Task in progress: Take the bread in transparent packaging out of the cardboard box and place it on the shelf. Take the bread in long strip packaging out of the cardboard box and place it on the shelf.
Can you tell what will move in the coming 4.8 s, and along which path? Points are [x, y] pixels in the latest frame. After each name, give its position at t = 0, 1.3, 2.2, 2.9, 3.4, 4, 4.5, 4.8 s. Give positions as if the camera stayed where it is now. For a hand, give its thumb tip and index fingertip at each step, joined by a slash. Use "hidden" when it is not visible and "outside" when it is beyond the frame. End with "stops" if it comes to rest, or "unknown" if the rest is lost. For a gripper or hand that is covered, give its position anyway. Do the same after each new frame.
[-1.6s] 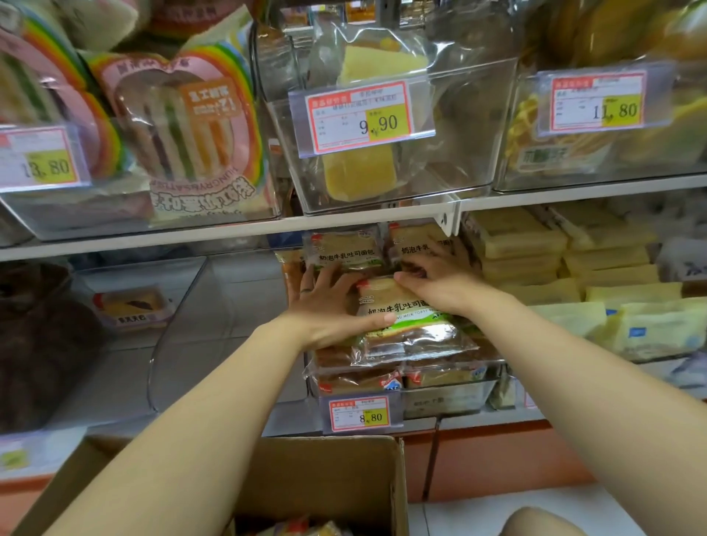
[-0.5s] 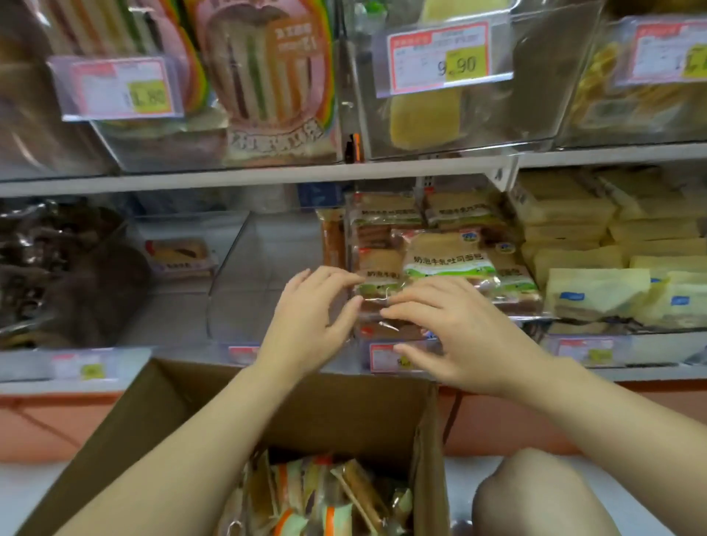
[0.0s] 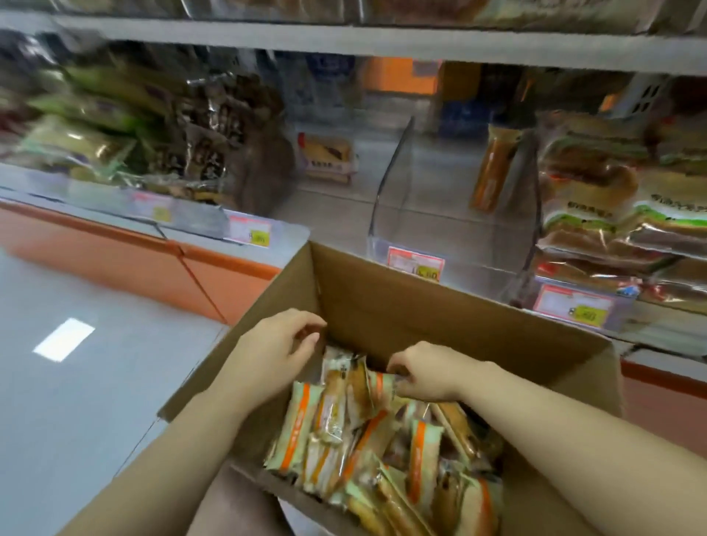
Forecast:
long waffle bread packet with orange stripe: [362, 392] [366, 340] [356, 239] [368, 232] [382, 193] [422, 196] [454, 199] [489, 132]
long waffle bread packet with orange stripe: [383, 390] [409, 379] [498, 147] [434, 191] [422, 213] [453, 317] [452, 251] [472, 193]
left hand: [318, 335]/[327, 327] [336, 349]/[358, 298] [371, 216]/[350, 214] [380, 206]/[351, 185] [448, 224]/[408, 201] [439, 353]/[455, 273] [435, 256]/[441, 148] [461, 198]/[409, 177]
right hand: [394, 384]/[385, 365] [394, 347]/[401, 348] [523, 153]/[547, 69] [446, 266]/[448, 259] [422, 312]/[410, 298] [467, 336]/[406, 228] [463, 280]/[467, 197] [456, 246]/[487, 173]

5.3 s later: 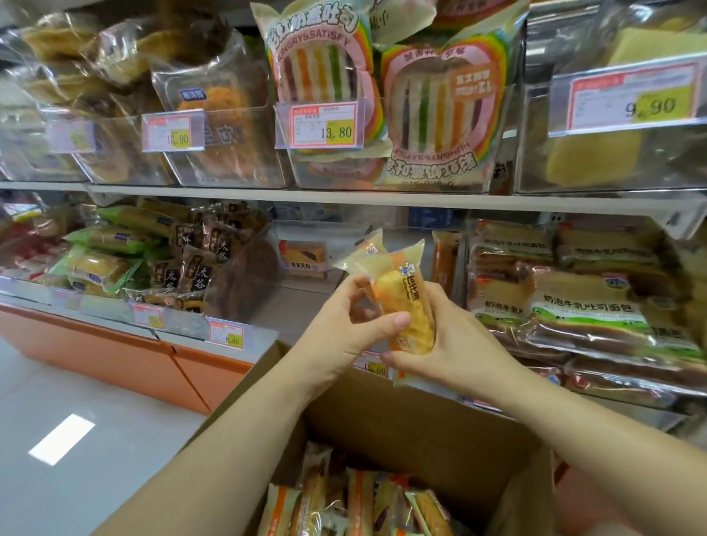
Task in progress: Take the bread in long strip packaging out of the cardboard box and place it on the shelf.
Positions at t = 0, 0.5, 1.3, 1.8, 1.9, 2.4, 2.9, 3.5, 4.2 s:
long waffle bread packet with orange stripe: [367, 263] [375, 231] [437, 265] [435, 276] [433, 274] [429, 274] [424, 287] stops
long waffle bread packet with orange stripe: [403, 304] [406, 276] [440, 292] [440, 297] [439, 295] [437, 294] [437, 285] stops
long waffle bread packet with orange stripe: [431, 514] [431, 514] [431, 514] [431, 514] [431, 514] [431, 514] [431, 514] [422, 522] [340, 444]
left hand: [417, 316]/[397, 280] [410, 281]/[401, 249] [445, 299]/[451, 273] [438, 307]/[443, 269] [439, 305]/[442, 265] [443, 297]/[433, 262] [343, 382]/[361, 380] [329, 431]/[344, 415] [334, 412]/[324, 438]
right hand: [378, 358]/[392, 285] [377, 322]/[391, 256] [437, 340]/[451, 301] [437, 343]/[445, 305] [436, 343]/[444, 305] [436, 338]/[444, 305] [388, 460]/[397, 453] outside/[451, 515] [343, 469]/[348, 429]

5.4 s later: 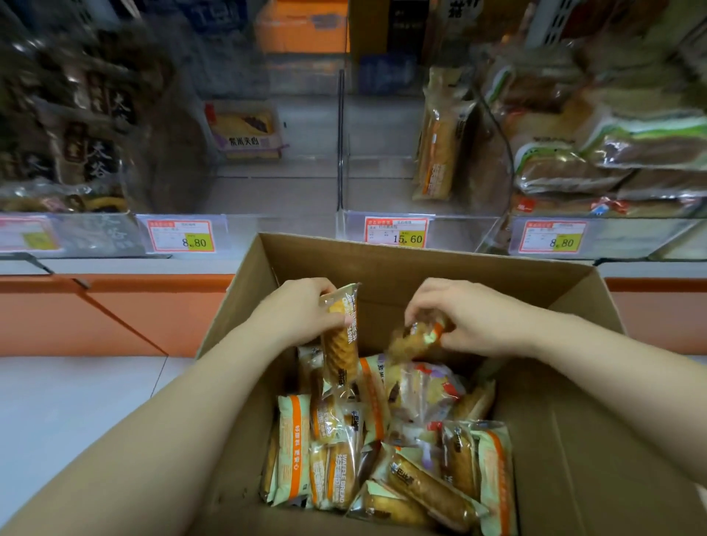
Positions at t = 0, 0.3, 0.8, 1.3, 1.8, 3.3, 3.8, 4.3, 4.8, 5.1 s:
long waffle bread packet with orange stripe: [340, 337] [339, 305] [364, 195] [375, 101] [414, 105] [452, 157] [442, 156] stops
long waffle bread packet with orange stripe: [418, 340] [431, 293] [496, 146] [475, 101] [451, 143] [468, 172] [455, 175] [464, 173] stops
left hand: [356, 316]/[342, 297] [352, 275]/[337, 256] [385, 144]/[371, 128] [354, 94]/[347, 91] [384, 151]/[384, 126] [470, 202]/[464, 170] [460, 202]/[436, 166] [485, 213]/[472, 179] [474, 205]/[458, 185] [462, 194]/[439, 154]
right hand: [428, 340]/[399, 325] [450, 343]/[430, 293] [515, 147]/[517, 2] [554, 75]/[540, 30] [542, 86]/[498, 77] [528, 186]/[516, 161] [519, 219]/[493, 199] [519, 225]/[496, 204] [516, 226]/[496, 205] [521, 232]/[505, 218]

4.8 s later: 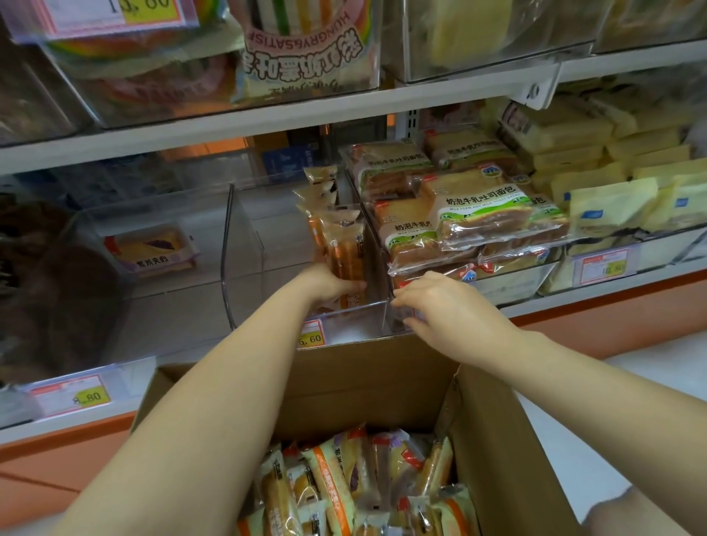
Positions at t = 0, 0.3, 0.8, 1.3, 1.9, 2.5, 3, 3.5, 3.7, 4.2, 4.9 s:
long waffle bread packet with orange stripe: [335, 243] [336, 245] [346, 232] stops
long waffle bread packet with orange stripe: [329, 484] [329, 484] [329, 484] [325, 488] [314, 479] [270, 463] [236, 454] [245, 457] [242, 406] [255, 240] [281, 274]
long waffle bread packet with orange stripe: hidden hidden outside outside outside outside outside [309, 509] [304, 456] [324, 241] [345, 286]
left hand: [369, 288]/[353, 271] [351, 285]/[327, 249] [267, 444]/[271, 406] [238, 459]/[245, 423] [237, 456]/[245, 425] [265, 438]/[262, 400] [244, 432]/[233, 392] [255, 429]/[232, 398] [250, 379]/[223, 348] [258, 216]/[220, 171] [281, 252]/[262, 225]
right hand: [399, 309]/[381, 290] [402, 316]/[386, 305] [352, 454]/[346, 439] [330, 480]/[331, 452] [310, 484]/[308, 424] [279, 452]/[262, 420] [321, 512]/[320, 492] [322, 470]/[323, 466] [320, 403]/[321, 399] [357, 205]/[350, 195] [342, 312]/[326, 300]

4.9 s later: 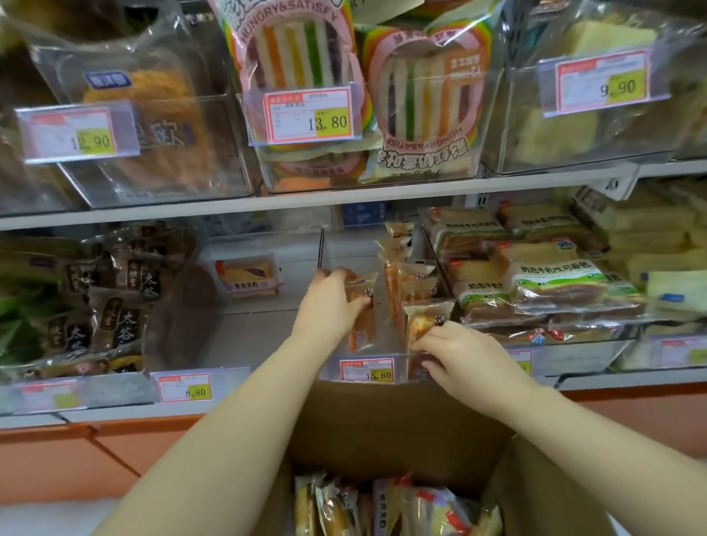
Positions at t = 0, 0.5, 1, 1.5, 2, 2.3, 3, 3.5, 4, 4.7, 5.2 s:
long waffle bread packet with orange stripe: [360, 312] [361, 287] [355, 252] [372, 246] [375, 253] stops
pair of long waffle bread packets: [329, 508] [329, 508] [329, 508] [329, 508] [329, 508] [329, 508] [329, 508] [329, 508] outside outside [347, 444]
left hand: [368, 293]/[354, 269] [352, 258]/[351, 253] [362, 262]/[333, 242] [394, 274]/[393, 259] [399, 267]/[411, 283] [402, 260]/[417, 274] [314, 402]/[331, 389] [291, 445]/[308, 430] [294, 452]/[307, 438] [295, 453]/[308, 440] [318, 430]/[292, 467]
right hand: [417, 354]/[403, 341] [426, 345]/[408, 336] [432, 359]/[417, 352] [431, 357]/[418, 352] [429, 346]/[412, 342] [427, 344]/[408, 337] [385, 433]/[373, 423] outside outside outside/[326, 523] [337, 490]/[340, 441]

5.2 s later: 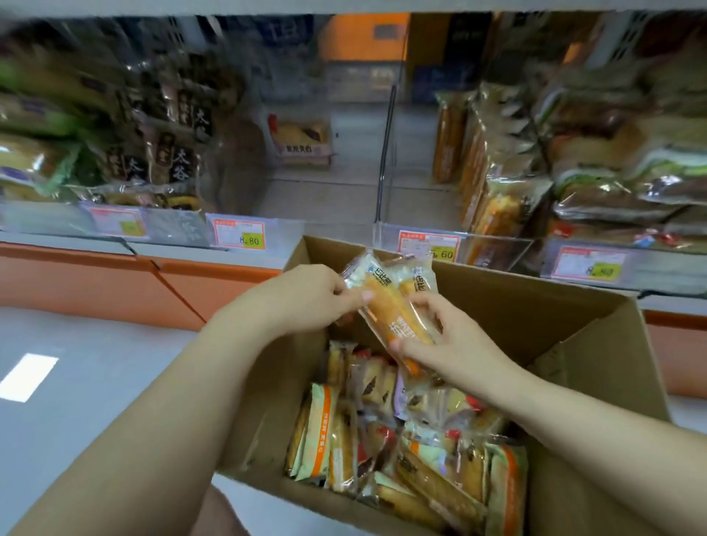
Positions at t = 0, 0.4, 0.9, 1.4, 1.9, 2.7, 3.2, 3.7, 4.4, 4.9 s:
pair of long waffle bread packets: [395, 309] [434, 196] [455, 179] [479, 124] [457, 134] [457, 139] [458, 141] [455, 144] [460, 146] [469, 141]
left hand: [374, 287]/[342, 316] [429, 183]/[426, 178] [455, 172]/[458, 139] [478, 154]/[466, 34] [463, 173]/[473, 99] [467, 180]/[465, 111] [468, 155]/[461, 138] [470, 150]/[463, 145] [468, 155]/[442, 102] [428, 210]/[444, 185]
right hand: [386, 342]/[393, 302] [410, 253]/[442, 187] [475, 173]/[472, 145] [490, 129]/[526, 76] [470, 147]/[468, 92] [456, 176]/[469, 110] [530, 194]/[533, 142] [524, 208]/[531, 147] [522, 210]/[530, 149] [475, 259]/[464, 241]

